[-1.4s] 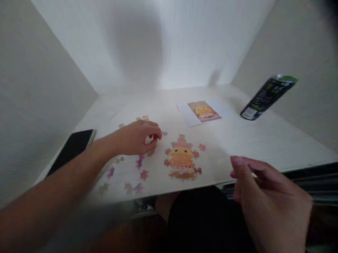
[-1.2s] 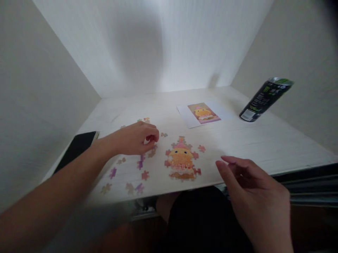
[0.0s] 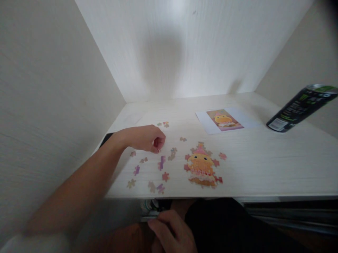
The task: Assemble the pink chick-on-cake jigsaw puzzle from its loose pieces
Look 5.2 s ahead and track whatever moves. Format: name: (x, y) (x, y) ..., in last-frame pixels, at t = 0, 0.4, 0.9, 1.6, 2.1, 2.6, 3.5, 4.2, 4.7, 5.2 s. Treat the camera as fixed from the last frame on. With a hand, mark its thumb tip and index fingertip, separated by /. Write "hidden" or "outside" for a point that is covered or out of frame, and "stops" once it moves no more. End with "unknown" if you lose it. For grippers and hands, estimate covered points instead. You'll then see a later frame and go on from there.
dusty pink and tan jigsaw piece: hidden (186, 165) (189, 173) (189, 173) (186, 172) (186, 169) (188, 174) (187, 177) stops
left hand: (157, 152)/(158, 150) (184, 167)/(194, 169) (192, 181)/(192, 176) (193, 177)/(191, 177) (186, 174)/(188, 173) (189, 169)/(190, 169) (186, 174)/(188, 176) (183, 178)/(185, 184) (184, 174)/(182, 178) (157, 158)/(161, 155)
right hand: (156, 223)/(154, 231) (203, 190)/(199, 182) (205, 188)/(199, 182) (197, 189)/(195, 179) (197, 189)/(194, 180) (193, 189)/(191, 175) (201, 187)/(197, 178) (200, 187)/(196, 179) (201, 188)/(195, 180) (192, 195)/(188, 188)

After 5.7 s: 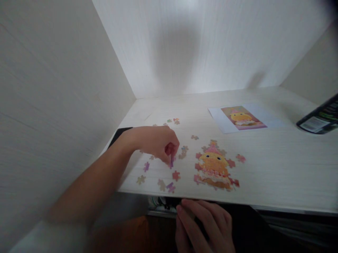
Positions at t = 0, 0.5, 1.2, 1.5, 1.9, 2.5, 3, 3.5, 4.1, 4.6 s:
coral red jigsaw piece: (176, 176) (176, 164) (203, 157) (204, 156) (216, 155) (252, 169) (245, 178) (238, 176) (235, 173) (235, 173)
left hand: (170, 164)/(170, 159) (178, 171)/(179, 171) (201, 155)/(205, 160) (203, 154)/(205, 156) (213, 155)/(221, 157) (236, 179)/(241, 160) (223, 190)/(226, 173) (223, 190)/(228, 174) (225, 181)/(226, 165) (186, 132)/(189, 135)
right hand: (183, 213)/(177, 209) (187, 213)/(178, 209) (190, 214)/(181, 212) (192, 216)/(181, 212) (221, 208)/(217, 200) (259, 170)/(254, 165) (244, 173)/(241, 176) (241, 171)/(238, 177) (255, 166)/(246, 161) (247, 160)/(238, 152)

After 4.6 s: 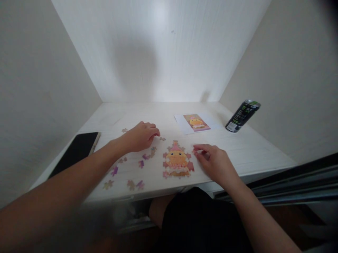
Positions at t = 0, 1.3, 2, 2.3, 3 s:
pink jigsaw piece: (195, 151) (190, 168) stops
left hand: (155, 136)/(158, 138) (181, 175)/(188, 165) stops
right hand: (198, 153)/(194, 148) (192, 168)/(190, 166) (191, 173)/(188, 172) stops

